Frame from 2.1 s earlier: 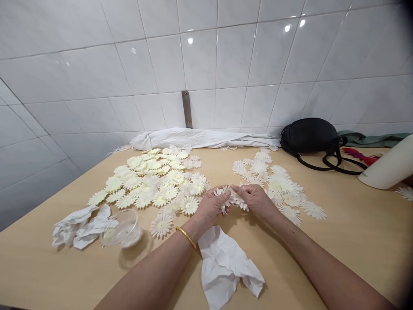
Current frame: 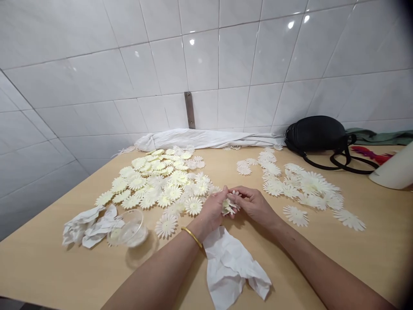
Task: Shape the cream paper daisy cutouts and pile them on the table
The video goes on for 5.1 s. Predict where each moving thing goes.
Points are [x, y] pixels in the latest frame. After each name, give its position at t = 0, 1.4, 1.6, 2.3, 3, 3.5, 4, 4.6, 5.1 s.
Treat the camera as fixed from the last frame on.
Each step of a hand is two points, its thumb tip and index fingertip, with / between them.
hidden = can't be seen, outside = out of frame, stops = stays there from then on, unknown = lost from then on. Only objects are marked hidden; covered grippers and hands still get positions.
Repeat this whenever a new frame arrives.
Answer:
white paper daisy stack: [230, 205] [232, 196] [227, 192] [237, 193] [232, 195] [230, 199] [235, 199] [229, 199] [233, 200]
white paper daisy cutout: hidden [242, 196] [255, 189] hidden hidden hidden hidden hidden hidden
white paper daisy cutout: hidden hidden hidden hidden [256, 199] [242, 184] hidden hidden hidden
left hand: [233, 186]/[237, 197] [239, 195]/[235, 199] [233, 194]/[228, 199] [241, 197]/[237, 198] [236, 192]/[221, 199] [233, 186]/[226, 196] [238, 196]/[230, 200] [234, 203]/[228, 187] [239, 199]/[236, 198]
right hand: [233, 194]/[226, 194] [239, 187]/[250, 202] [253, 180]/[267, 193] [243, 186]/[244, 194] [261, 188]/[264, 196] [247, 183]/[252, 195] [237, 191]/[234, 195] [233, 195]/[230, 195] [237, 191]/[236, 196]

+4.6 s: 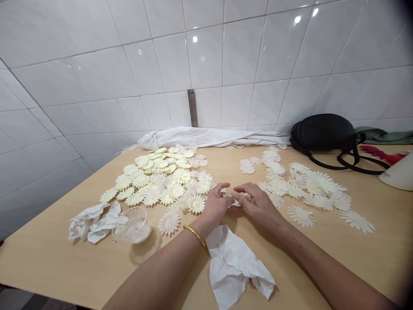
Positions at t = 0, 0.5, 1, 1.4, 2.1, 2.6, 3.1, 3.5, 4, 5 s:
cream-yellow paper daisy stack: [196, 204] [196, 204] [196, 204] [196, 204] [196, 204] [196, 204] [196, 204] [196, 204] [201, 212] [234, 192]
pale pinkish daisy cutout bunch: [199, 161] [199, 161] [199, 161] [199, 161] [199, 161] [199, 161] [199, 160] [239, 174] [231, 171] [231, 171]
left hand: [237, 202]/[231, 186] [242, 198]/[238, 197] [242, 191]/[237, 203] [238, 185]/[239, 202] [208, 189]/[210, 190] [254, 192]/[249, 183] [221, 163]/[210, 159] [247, 157]/[250, 156] [205, 204]/[200, 207] [228, 186]/[226, 192]
right hand: [236, 194]/[233, 194] [240, 190]/[239, 195] [238, 192]/[237, 200] [258, 187]/[258, 194] [262, 186]/[259, 183] [250, 182]/[248, 189] [259, 183]/[261, 183] [260, 180]/[262, 177] [241, 195]/[238, 191] [242, 189]/[235, 184]

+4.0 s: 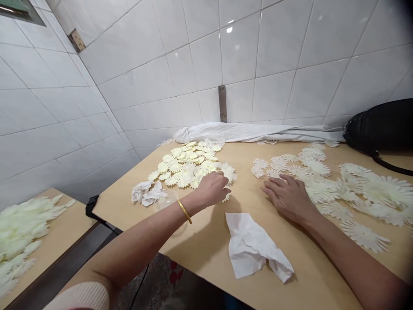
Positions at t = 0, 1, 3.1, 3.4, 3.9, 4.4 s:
cream-yellow paper daisy stack: [225, 195] [256, 181] [196, 198] [196, 193] [199, 195] [191, 196]
left hand: [229, 191]/[224, 193] [252, 177]/[249, 182] [202, 183]/[213, 185] [202, 185]/[210, 185] [199, 187]/[211, 185] [204, 184]/[220, 193]
right hand: [267, 189]/[265, 186] [267, 182]/[261, 177] [180, 193]/[180, 201] [209, 207]/[200, 206] [162, 213]/[168, 217] [195, 196]/[191, 204]

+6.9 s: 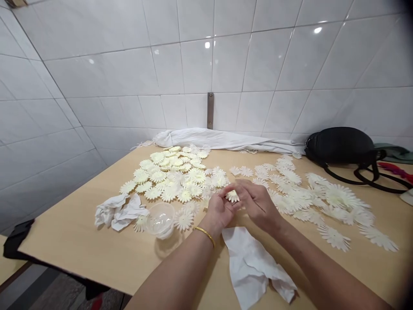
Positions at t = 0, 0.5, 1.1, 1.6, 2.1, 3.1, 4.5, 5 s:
cream-yellow paper daisy stack: [232, 195] [246, 194] [258, 198] [256, 199] [259, 191] [258, 190] [245, 198] [245, 192]
left hand: [227, 187]/[231, 188] [244, 190]/[248, 189] [263, 190]/[259, 197] [254, 182]/[252, 199] [261, 189]/[260, 195] [258, 192]/[251, 193] [248, 191]/[242, 194] [249, 191]/[243, 187]
right hand: [233, 189]/[221, 197] [251, 186]/[250, 184] [261, 189]/[259, 196] [256, 196]/[255, 196] [263, 185]/[264, 195] [259, 190]/[264, 194] [249, 193]/[245, 189] [135, 257]/[157, 248]

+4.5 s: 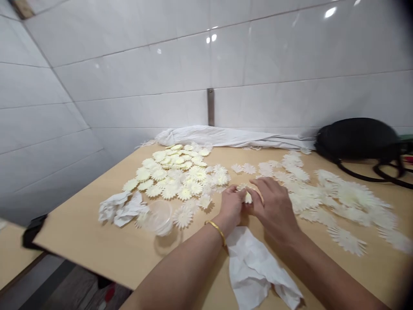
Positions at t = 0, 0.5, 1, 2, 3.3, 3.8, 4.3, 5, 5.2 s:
cream-yellow paper daisy stack: [247, 195] [247, 189] [242, 193] [261, 200] [266, 204] [263, 201] [266, 205] [257, 198] [256, 199]
right hand: [249, 190]/[246, 185] [133, 250]/[156, 243] [243, 197]/[232, 194] [267, 190]/[256, 190] [302, 186]/[296, 184] [277, 187]/[266, 185] [278, 187]/[276, 197] [293, 183]/[306, 180] [297, 173]/[304, 167]

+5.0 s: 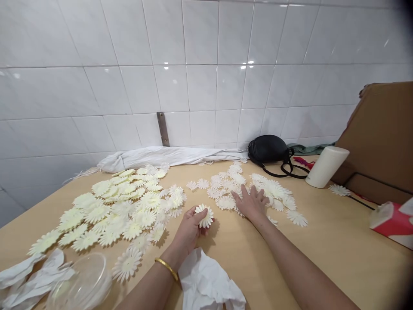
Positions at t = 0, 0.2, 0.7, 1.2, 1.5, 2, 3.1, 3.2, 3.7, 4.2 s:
cream-yellow paper daisy stack: [205, 216] [204, 217] [207, 219] [204, 218] [194, 220] [196, 215] [200, 217] [199, 216] [196, 218] [194, 218]
cream paper daisy cutout: hidden hidden hidden [210, 212] [212, 203] [208, 213] [213, 216] [211, 214] [209, 213] [210, 206]
left hand: [209, 209]/[205, 214] [210, 211]/[207, 214] [208, 205]/[206, 220] [207, 205]/[210, 212] [206, 210]/[199, 209] [208, 211]/[202, 218] [215, 216]/[211, 216] [213, 213]/[209, 216] [208, 210]/[205, 214] [206, 209]/[203, 215]
right hand: [234, 191]/[244, 187] [233, 184]/[238, 177] [209, 208]/[203, 205] [211, 210]/[208, 208] [214, 201]/[216, 211] [210, 208]/[212, 216] [209, 208]/[218, 218] [209, 208]/[215, 218] [211, 209]/[214, 214] [214, 204]/[220, 207]

